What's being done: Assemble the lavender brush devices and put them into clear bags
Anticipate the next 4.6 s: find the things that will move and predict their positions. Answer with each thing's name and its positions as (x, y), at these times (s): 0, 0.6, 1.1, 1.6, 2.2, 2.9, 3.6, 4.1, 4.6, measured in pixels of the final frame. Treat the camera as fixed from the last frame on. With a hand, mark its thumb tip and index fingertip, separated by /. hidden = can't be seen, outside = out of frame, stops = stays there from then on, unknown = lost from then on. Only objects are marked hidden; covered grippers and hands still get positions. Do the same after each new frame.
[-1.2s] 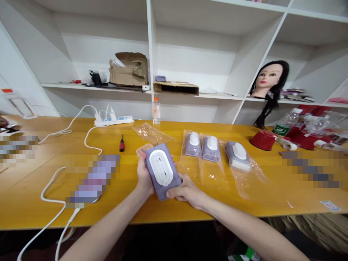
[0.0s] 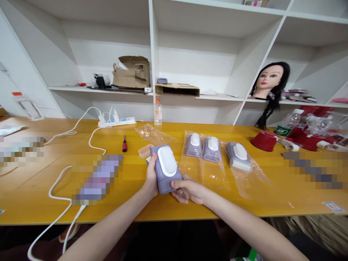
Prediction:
lavender brush device without cap: (166, 168) (165, 163) (164, 167) (164, 169) (162, 167) (163, 171) (162, 175) (162, 162) (168, 159)
left hand: (156, 154)/(172, 157) (156, 155)/(161, 151) (157, 156)/(160, 152) (155, 156)/(162, 154) (153, 153)/(161, 152) (151, 159)/(167, 156) (147, 172)/(170, 166) (145, 151)/(155, 146) (169, 161)/(166, 155)
right hand: (171, 184)/(172, 186) (166, 192)/(172, 164) (165, 196)/(172, 172) (164, 196)/(172, 175) (164, 194)/(171, 169) (175, 190)/(169, 190) (170, 200)/(168, 189) (166, 196)/(176, 161) (180, 178)/(177, 176)

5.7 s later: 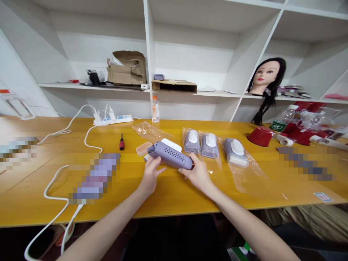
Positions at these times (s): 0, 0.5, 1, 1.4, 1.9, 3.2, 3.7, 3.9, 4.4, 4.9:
lavender brush device without cap: (171, 155) (174, 160) (177, 165) (178, 168) (181, 166) (177, 174) (177, 174) (176, 173) (178, 172) (181, 172)
left hand: (160, 156)/(161, 152) (163, 158)/(161, 150) (170, 166)/(170, 151) (173, 168)/(172, 155) (167, 164)/(173, 153) (173, 173)/(175, 159) (173, 173)/(175, 159) (173, 173)/(175, 159) (175, 172)/(176, 156) (168, 171)/(178, 155)
right hand: (181, 169)/(185, 162) (186, 166)/(192, 153) (182, 180)/(185, 151) (181, 184)/(183, 152) (187, 182)/(185, 152) (182, 188)/(181, 156) (182, 189)/(180, 157) (182, 188)/(181, 155) (183, 179)/(181, 154) (190, 173)/(182, 155)

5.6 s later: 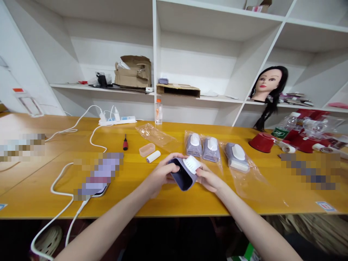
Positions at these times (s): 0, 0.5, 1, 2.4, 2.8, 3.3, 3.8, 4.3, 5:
lavender brush device without cap: (185, 172) (180, 172) (179, 175) (179, 165) (171, 160) (172, 179) (172, 159) (181, 162) (182, 171)
left hand: (180, 167)/(184, 157) (180, 171)/(182, 160) (176, 172)/(178, 160) (165, 160)/(173, 158) (170, 160)/(167, 150) (172, 160)/(176, 165) (162, 153)/(165, 146) (165, 159)/(169, 151) (166, 165)/(174, 156)
right hand: (195, 170)/(185, 159) (188, 173)/(182, 159) (186, 186)/(182, 158) (182, 174)/(186, 152) (179, 184)/(183, 155) (196, 162)/(194, 154) (182, 174)/(185, 159) (196, 153)/(195, 153) (192, 159)/(189, 163)

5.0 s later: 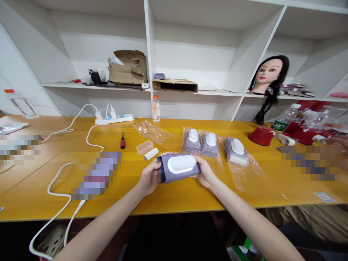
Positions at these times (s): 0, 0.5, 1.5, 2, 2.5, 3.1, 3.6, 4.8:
lavender brush device without cap: (179, 167) (179, 171) (179, 176) (176, 166) (167, 157) (160, 162) (157, 161) (152, 158)
left hand: (162, 162)/(171, 152) (175, 172)/(174, 155) (175, 175)/(174, 159) (166, 164)/(170, 152) (150, 153)/(160, 150) (130, 151)/(132, 147) (147, 152)/(149, 150) (145, 140)/(146, 146)
right hand: (190, 155)/(187, 159) (190, 157)/(187, 161) (190, 157)/(188, 162) (190, 153)/(184, 158) (182, 170)/(186, 143) (172, 152)/(171, 145) (164, 152)/(163, 152) (158, 158)/(160, 149)

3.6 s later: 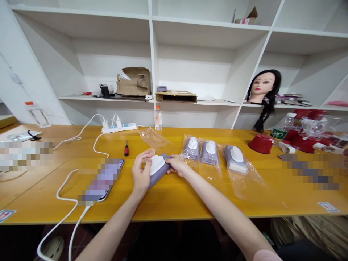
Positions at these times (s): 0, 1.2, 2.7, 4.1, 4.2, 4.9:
lavender brush device without cap: (158, 168) (154, 165) (157, 152) (154, 153) stops
clear plastic bag: (154, 138) (154, 138) (173, 138) (173, 140) (173, 139) (174, 137)
clear plastic bag: (190, 159) (190, 159) (190, 159) (190, 159) (188, 164) (193, 165)
left hand: (150, 159)/(151, 157) (148, 148)/(148, 153) (163, 155)/(156, 140) (175, 160)/(182, 158) (175, 161)/(181, 159) (182, 154)/(185, 153)
right hand: (165, 159)/(164, 159) (160, 165)/(161, 156) (171, 151)/(172, 150) (186, 171)/(193, 153) (185, 172)/(193, 153) (188, 176)/(191, 159)

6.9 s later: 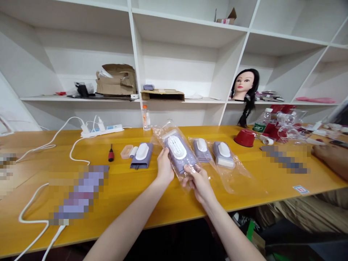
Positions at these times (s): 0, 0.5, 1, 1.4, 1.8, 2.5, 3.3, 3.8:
lavender brush device with clear cap: (179, 154) (205, 175) (201, 179) (186, 178) (168, 162) (160, 159) (161, 162) (159, 168)
clear plastic bag: (177, 151) (175, 148) (173, 146) (171, 144) stops
right hand: (185, 164)/(186, 167) (227, 179)/(231, 190) (225, 183)/(228, 193) (208, 183)/(209, 189) (183, 172)/(182, 173) (167, 174)/(167, 172) (166, 181)/(168, 179) (167, 187)/(168, 183)

